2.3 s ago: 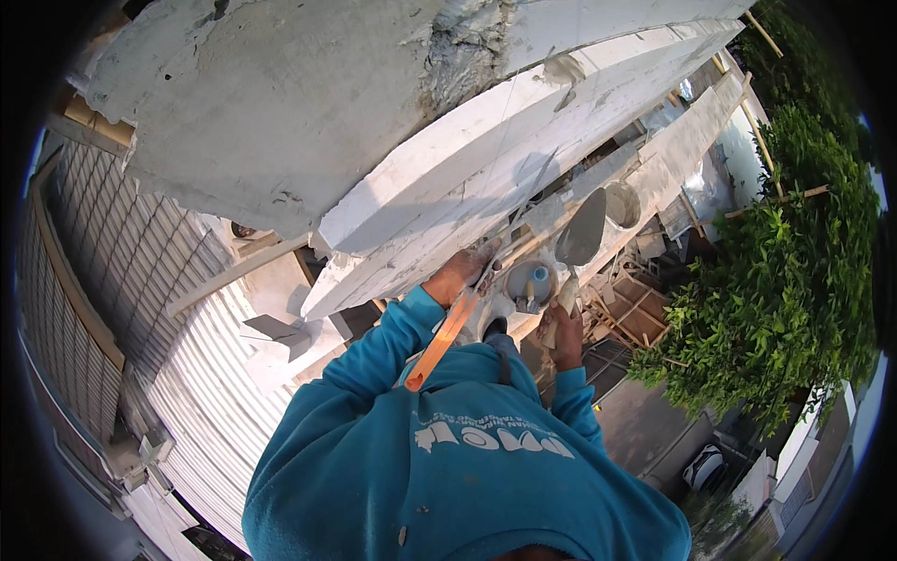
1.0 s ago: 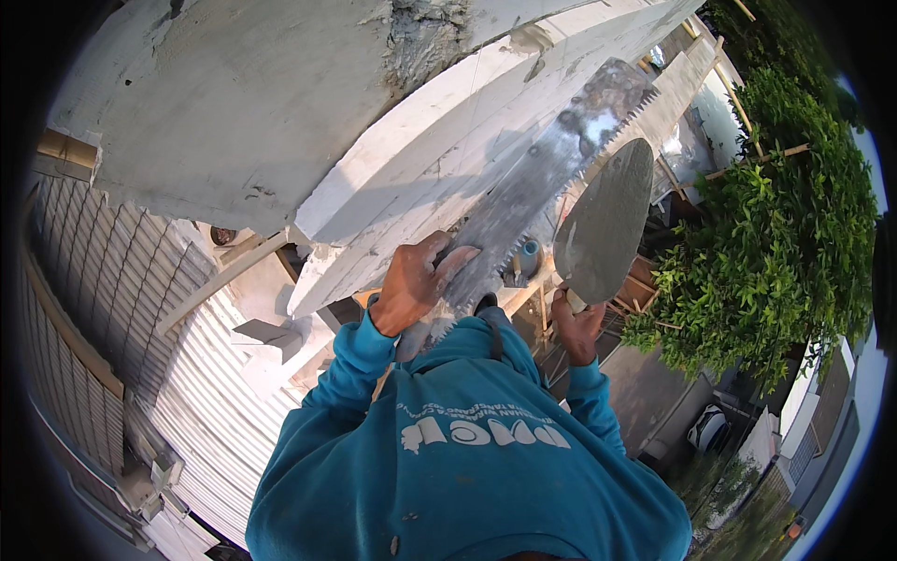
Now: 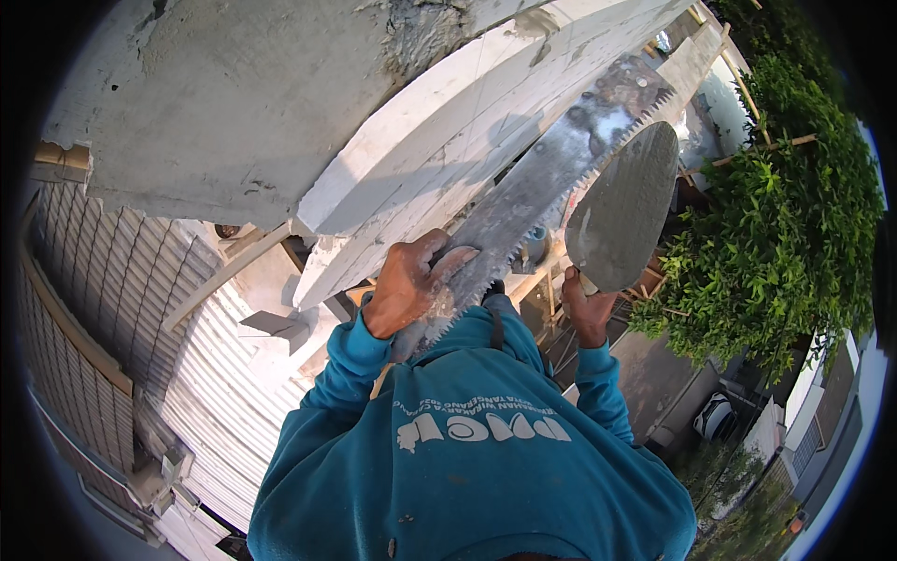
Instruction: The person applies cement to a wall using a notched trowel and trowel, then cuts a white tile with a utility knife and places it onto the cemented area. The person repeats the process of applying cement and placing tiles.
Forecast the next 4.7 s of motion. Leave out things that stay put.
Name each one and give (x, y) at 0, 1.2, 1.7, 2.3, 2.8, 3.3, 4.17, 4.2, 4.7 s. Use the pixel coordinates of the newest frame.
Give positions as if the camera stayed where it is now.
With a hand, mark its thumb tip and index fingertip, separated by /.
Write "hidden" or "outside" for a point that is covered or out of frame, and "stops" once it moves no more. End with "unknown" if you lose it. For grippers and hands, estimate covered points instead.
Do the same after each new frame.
hand saw with orange handle: (526, 195) (530, 207) (531, 203) (526, 202) (526, 215) (530, 205) stops
left hand: (467, 255)/(451, 256) (458, 267)/(451, 264) (469, 284)/(467, 269) (465, 272)/(451, 272) (457, 278)/(450, 276) (479, 267)/(470, 260) (471, 271)/(455, 272) (472, 270)/(455, 271) (474, 271)/(460, 265)
right hand: (565, 273)/(574, 258) (559, 272)/(567, 261) (519, 277)/(518, 289) (562, 270)/(567, 262) (573, 274)/(575, 266) (516, 276)/(517, 285) (571, 269)/(578, 252) (572, 269)/(579, 252) (565, 264)/(566, 260)

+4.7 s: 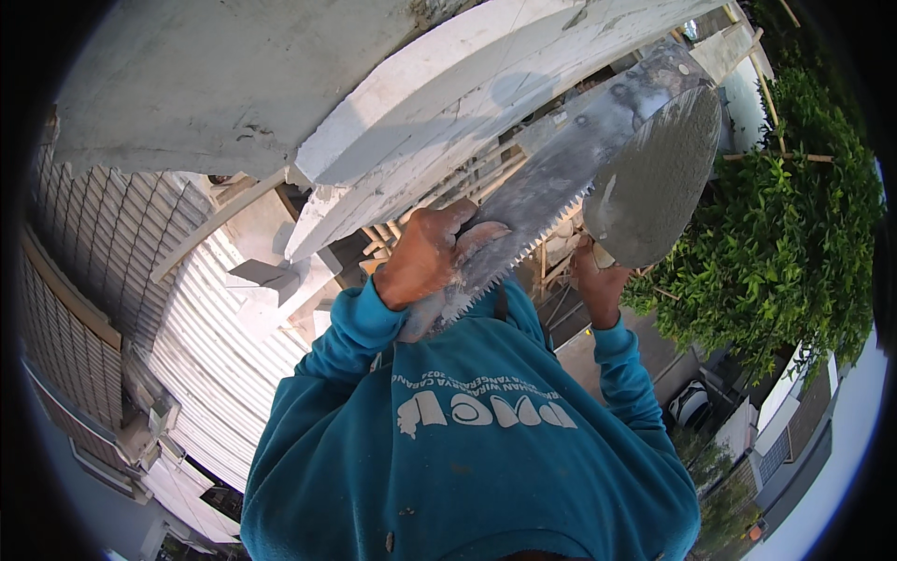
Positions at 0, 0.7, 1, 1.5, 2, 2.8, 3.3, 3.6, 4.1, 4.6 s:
cement-coated trowel with wooden handle: (650, 187) (637, 181) (661, 191) (656, 192) (642, 176) (647, 196) (638, 173) (636, 170) (647, 194) (667, 196)
left hand: (489, 238)/(474, 230) (500, 227)/(481, 223) (499, 227)/(482, 223) (498, 230)/(477, 222) (496, 223)/(487, 216) (510, 225)/(482, 219) (499, 217)/(480, 212) (500, 219)/(481, 214) (515, 219)/(483, 213) (507, 216)/(485, 211)
right hand: (582, 240)/(583, 237) (549, 238)/(554, 236) (578, 244)/(587, 230) (555, 241)/(556, 242) (555, 238)/(561, 229) (539, 243)/(540, 240) (549, 240)/(555, 231) (571, 243)/(582, 225) (534, 239)/(539, 232) (561, 240)/(574, 224)

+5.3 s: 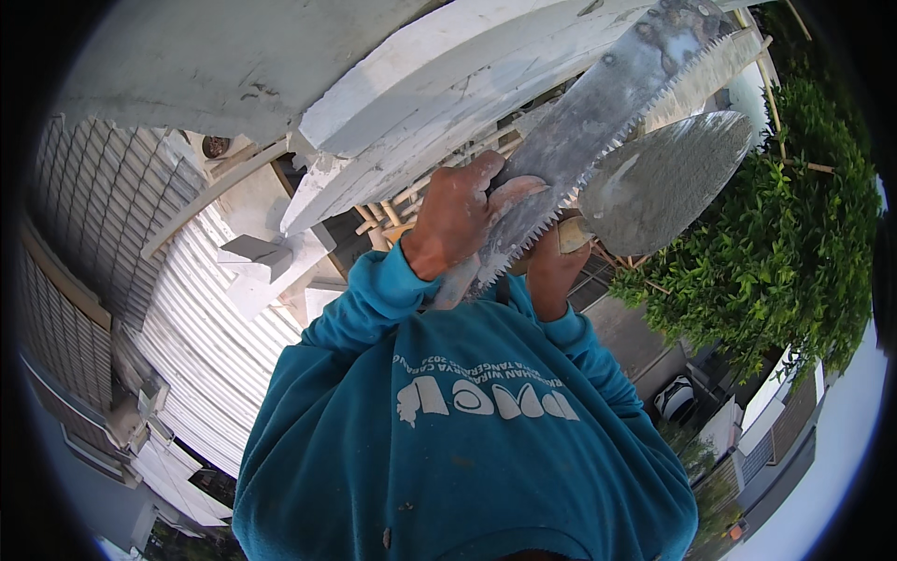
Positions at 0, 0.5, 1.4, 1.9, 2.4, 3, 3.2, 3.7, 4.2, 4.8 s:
hand saw with orange handle: (570, 137) (563, 140) (558, 145) (569, 135) (556, 141) (564, 132) (547, 127) (546, 131) (547, 125) (534, 125)
cement-coated trowel with wooden handle: (660, 188) (672, 183) (658, 175) (660, 195) (671, 183) (650, 192) (640, 157) (637, 163) (639, 181) (636, 165)
left hand: (527, 195)/(504, 184) (520, 188)/(501, 181) (528, 192)/(499, 187) (539, 185)/(516, 181) (533, 182)/(506, 184) (537, 182)/(513, 178) (531, 170)/(510, 166) (529, 169)/(509, 178) (523, 167)/(502, 161) (524, 159)/(504, 174)
right hand: (538, 220)/(548, 208) (564, 217)/(572, 210) (571, 220)/(580, 200) (539, 216)/(550, 206) (570, 220)/(586, 200) (533, 218)/(542, 208) (532, 220)/(537, 210) (565, 225)/(577, 202) (522, 220)/(534, 210) (553, 225)/(567, 209)

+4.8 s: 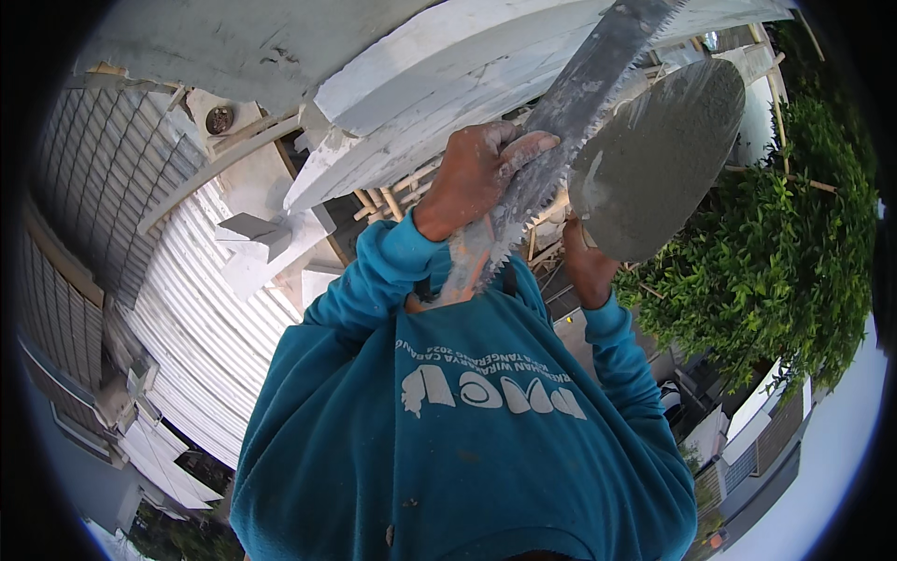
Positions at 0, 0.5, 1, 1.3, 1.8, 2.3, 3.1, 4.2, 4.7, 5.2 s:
hand saw with orange handle: (561, 115) (560, 114) (556, 112) (553, 117) (554, 111) (538, 129) (532, 132) (587, 129) (592, 148) (594, 158)
cement-coated trowel with wooden handle: (653, 164) (648, 167) (643, 154) (633, 158) (637, 174) (697, 218) (647, 164) (751, 142) (776, 158) (780, 154)
left hand: (549, 146)/(525, 161) (546, 145)/(520, 148) (545, 136)/(524, 147) (548, 139)/(517, 160) (549, 137)/(522, 144) (538, 130)/(521, 168) (519, 138)/(503, 177) (532, 177)/(507, 185) (526, 196)/(499, 194) (524, 207)/(488, 206)
right hand: (567, 217)/(582, 202) (549, 214)/(558, 204) (549, 212)/(557, 204) (560, 224)/(576, 205) (530, 218)/(532, 218) (569, 208)/(576, 206) (566, 197)/(569, 199) (681, 155)/(680, 161) (708, 162)/(702, 168) (715, 162)/(708, 171)

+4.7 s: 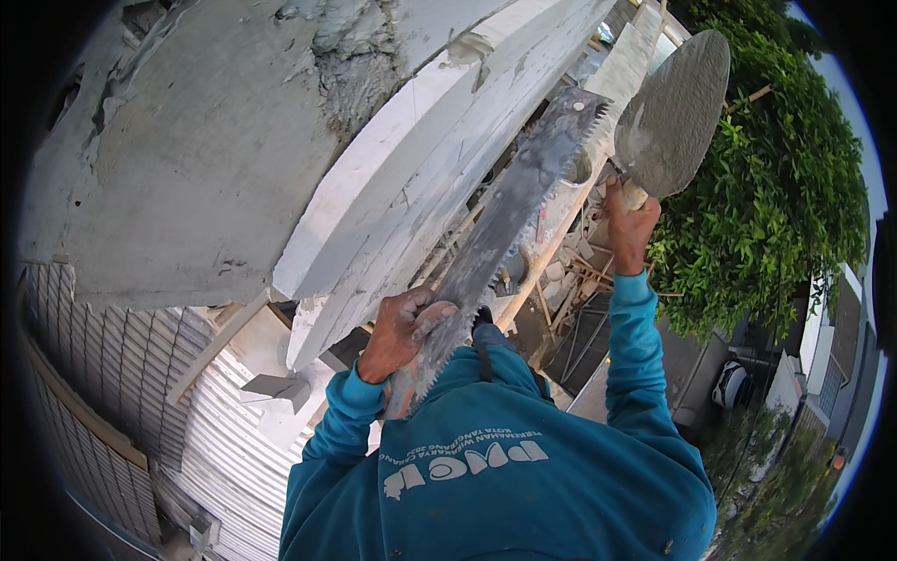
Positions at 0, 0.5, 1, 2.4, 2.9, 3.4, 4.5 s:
hand saw with orange handle: (495, 236) (500, 244) (506, 244) (481, 251) (469, 243) (460, 246) (456, 245)
cement-coated trowel with wooden handle: (670, 123) (671, 117) (663, 143) (666, 135) (633, 152) (643, 130) (609, 149)
left hand: (454, 308)/(436, 313) (454, 318)/(430, 327) (461, 333)/(436, 331) (428, 345)/(408, 344) (430, 339)/(412, 340) (413, 349)/(395, 342) (423, 338)/(399, 339)
right hand: (611, 177)/(611, 185) (616, 174)/(616, 184) (581, 185)/(579, 195) (594, 198)/(597, 195) (527, 212)/(528, 222) (554, 204)/(559, 202) (511, 224)/(514, 232)

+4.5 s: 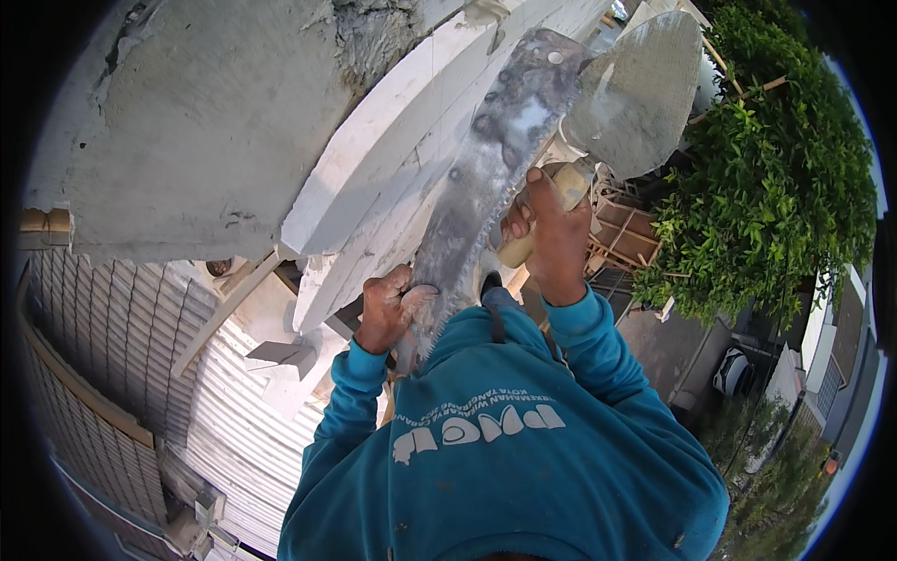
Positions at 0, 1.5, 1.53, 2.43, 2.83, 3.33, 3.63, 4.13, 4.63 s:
hand saw with orange handle: (472, 196) (464, 197) (460, 201) (459, 200) (444, 212) (441, 216) (443, 215) (457, 201) (442, 200)
cement-coated trowel with wooden handle: (631, 102) (621, 91) (619, 90) (605, 93) (572, 78) (563, 84) (548, 85) (578, 97) (543, 92)
left hand: (437, 291)/(411, 292) (427, 293)/(414, 299) (423, 293)/(412, 300) (433, 288)/(421, 298) (407, 274)/(416, 301) (405, 271)/(424, 300) (411, 274)/(420, 304) (437, 282)/(425, 297) (417, 277)/(416, 294)
right hand: (532, 171)/(535, 179) (537, 166)/(543, 169) (543, 164)/(549, 166) (518, 165)/(529, 169) (531, 153)/(543, 142) (546, 158)/(560, 145) (547, 158)/(562, 141) (502, 179)/(507, 181) (501, 174)/(507, 177)

